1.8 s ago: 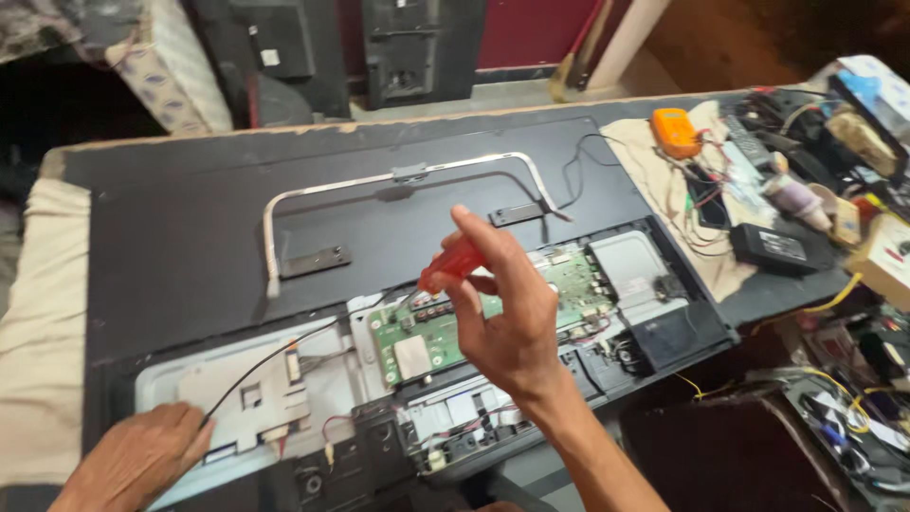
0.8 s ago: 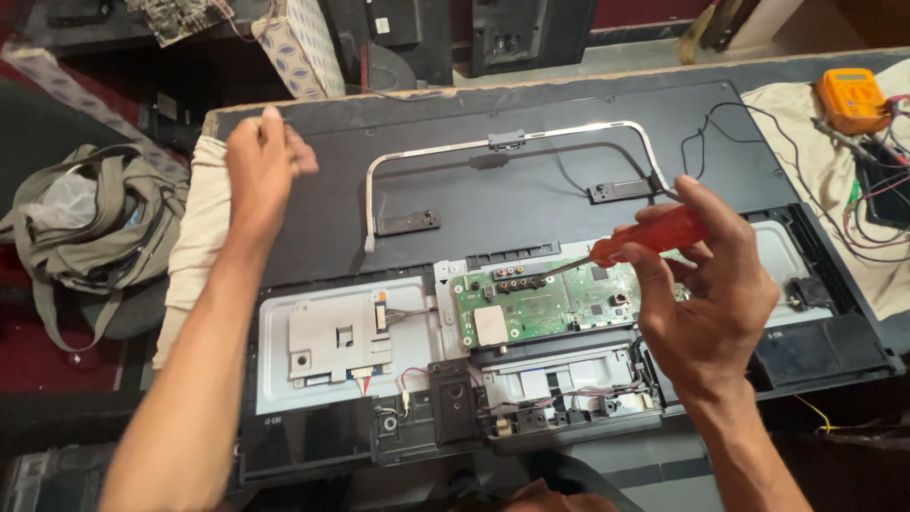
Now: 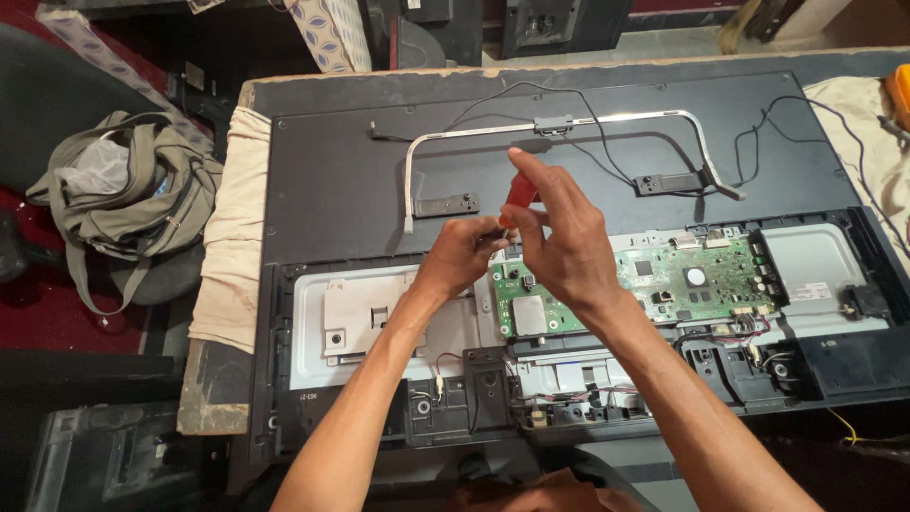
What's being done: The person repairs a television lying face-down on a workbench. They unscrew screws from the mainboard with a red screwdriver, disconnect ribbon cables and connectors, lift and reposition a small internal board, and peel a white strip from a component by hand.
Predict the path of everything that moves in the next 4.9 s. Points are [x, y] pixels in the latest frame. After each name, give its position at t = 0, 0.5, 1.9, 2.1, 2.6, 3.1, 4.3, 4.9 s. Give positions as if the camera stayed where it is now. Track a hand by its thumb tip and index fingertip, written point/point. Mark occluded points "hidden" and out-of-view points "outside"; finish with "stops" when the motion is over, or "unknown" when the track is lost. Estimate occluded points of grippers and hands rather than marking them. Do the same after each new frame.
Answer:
red-handled screwdriver: [518, 199] [519, 199] [510, 184] [509, 197] [509, 189] [506, 187] [506, 199] [676, 213]
left hand: [506, 242]/[510, 229] [509, 237]/[511, 229] [504, 237]/[505, 227] [510, 231]/[521, 222] [513, 233]/[523, 218] [514, 240]/[508, 223] [480, 260]/[487, 248] [462, 249]/[481, 235]
right hand: [511, 206]/[514, 149] [515, 201]/[520, 143] [489, 203]/[494, 134] [508, 187]/[496, 120] [512, 183]/[505, 114] [487, 219]/[516, 139] [487, 225]/[487, 215] [616, 228]/[626, 208]

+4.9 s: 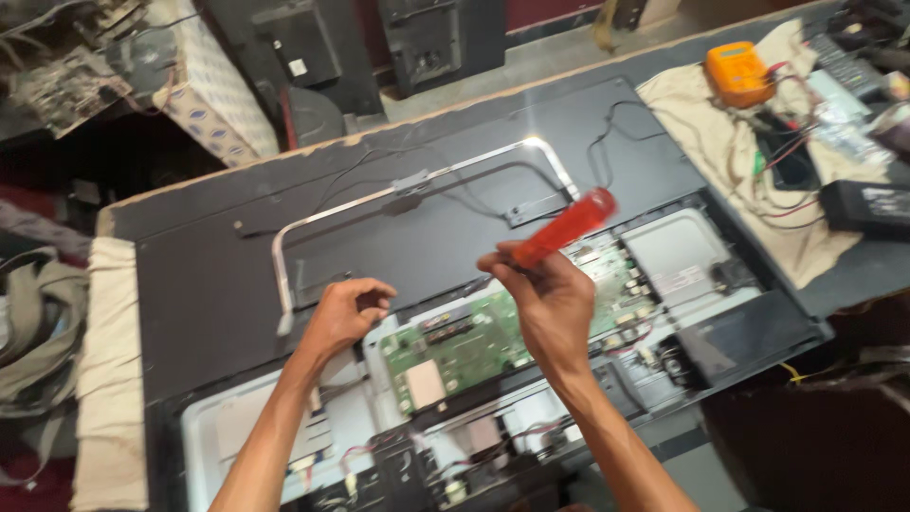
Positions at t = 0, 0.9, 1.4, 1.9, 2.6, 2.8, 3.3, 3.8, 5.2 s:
red-handled screwdriver: [547, 240] outside outside [803, 235] [737, 279] [731, 283] [719, 288] [720, 288] [687, 277]
left hand: [381, 311]/[396, 292] [746, 204]/[760, 192] [809, 159]/[824, 124] [505, 265]/[513, 222] [555, 379]/[544, 323] [638, 353]/[619, 298] [608, 330]/[618, 291] [608, 338]/[638, 313] [620, 322]/[654, 293]
right hand: [498, 267]/[503, 246] outside outside [760, 250]/[787, 204] [696, 298]/[797, 238] [686, 299]/[783, 246] [675, 303]/[774, 253] [674, 303]/[773, 255] [664, 297]/[691, 249]

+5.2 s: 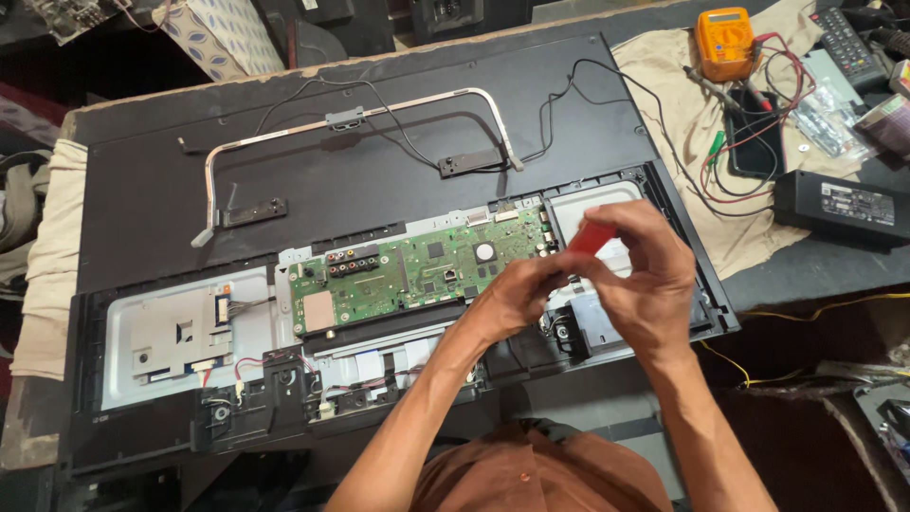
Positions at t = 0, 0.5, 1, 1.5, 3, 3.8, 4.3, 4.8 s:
red-handled screwdriver: [584, 245] [581, 245] [590, 244] [591, 245] outside [604, 250] [602, 235] [644, 309]
green mainboard on metal bracket: [421, 272] [421, 272] [421, 272] [421, 272] [421, 272] [442, 276] [445, 272] [448, 268]
left hand: [545, 290]/[580, 265] [554, 280]/[581, 264] [565, 286]/[575, 261] [566, 285]/[553, 268] [785, 168]/[779, 158] [327, 311]/[307, 285] [330, 303]/[300, 287] [328, 293]/[293, 280]
right hand: [563, 263]/[589, 216] [566, 260]/[571, 187] [569, 256]/[584, 189] [573, 257]/[591, 184] outside [568, 249]/[585, 224] [574, 243]/[596, 248] [573, 235]/[603, 255]

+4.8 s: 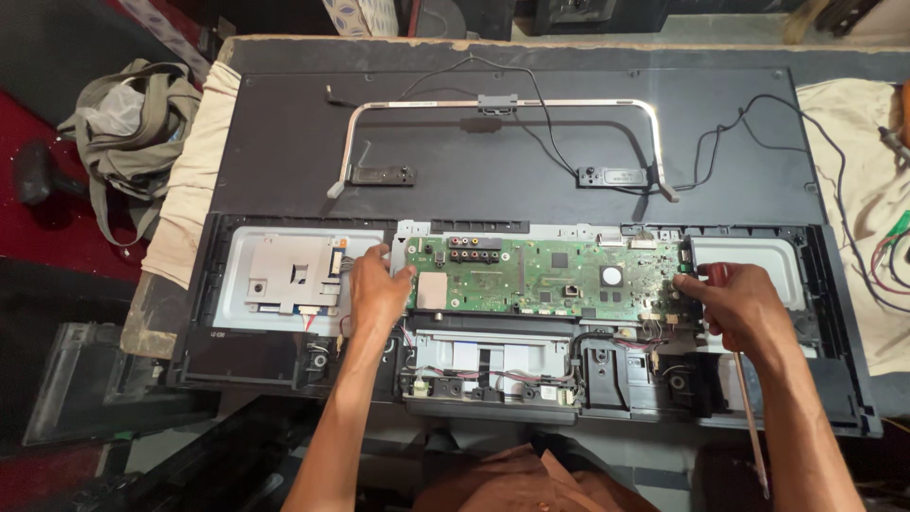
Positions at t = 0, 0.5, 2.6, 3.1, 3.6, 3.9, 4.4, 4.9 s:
green mainboard on metal bracket: [543, 277] [547, 271] [553, 253] stops
left hand: [413, 267]/[381, 245] [408, 250]/[385, 229] [432, 378]/[453, 355] [438, 416]/[450, 357] [465, 461]/[454, 374] [463, 441]/[458, 361] [463, 420]/[462, 345] [465, 382]/[460, 326]

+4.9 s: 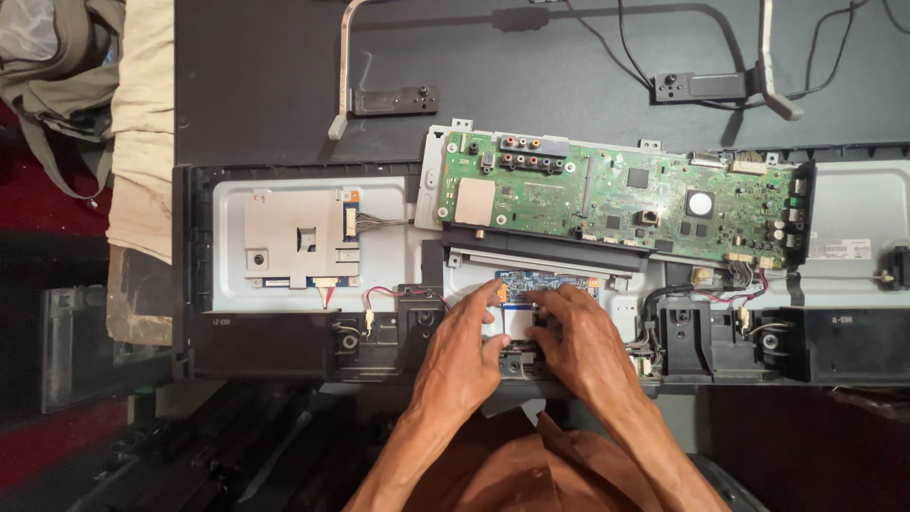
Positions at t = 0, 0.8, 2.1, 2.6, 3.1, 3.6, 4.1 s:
left hand: [507, 341]/[498, 281] [492, 324]/[509, 314] [493, 325]/[505, 314] [492, 329]/[502, 316] [492, 329]/[503, 316] [490, 337]/[503, 317] [494, 329]/[501, 314]
right hand: [537, 332]/[531, 300] [530, 339]/[519, 331] [538, 346]/[514, 334] stops

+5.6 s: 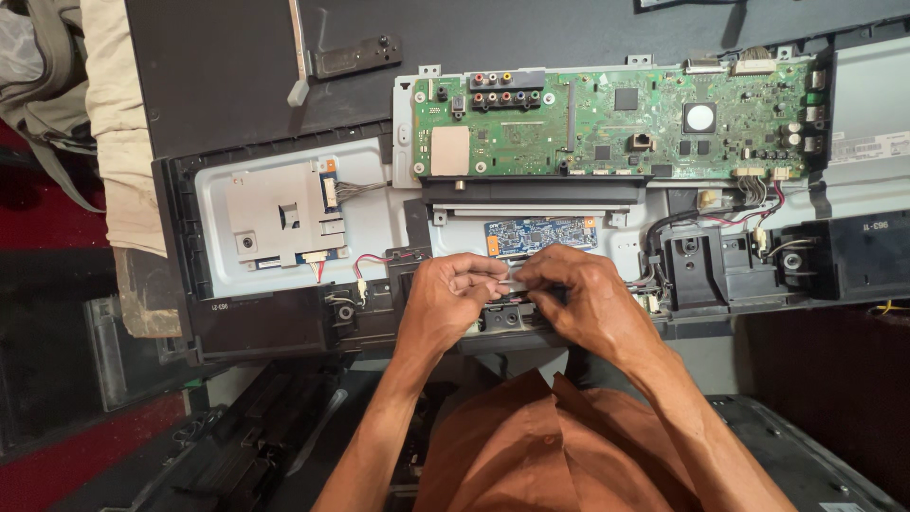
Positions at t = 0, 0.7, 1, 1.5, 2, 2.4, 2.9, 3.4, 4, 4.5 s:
left hand: [487, 286]/[504, 268] [513, 340]/[479, 259] [520, 356]/[489, 254] [501, 354]/[478, 278] [472, 345]/[457, 317] [470, 341]/[460, 318] [469, 341]/[461, 320] [481, 344]/[467, 325] [480, 341]/[464, 323] [479, 333]/[463, 315]
right hand: [536, 293]/[521, 277] [528, 265]/[527, 261] [538, 250]/[536, 247] [575, 323]/[590, 271] [617, 332]/[615, 268] [620, 329]/[611, 271] [628, 327]/[614, 276] [620, 335]/[614, 277] [615, 330]/[614, 274] [615, 330]/[612, 259]

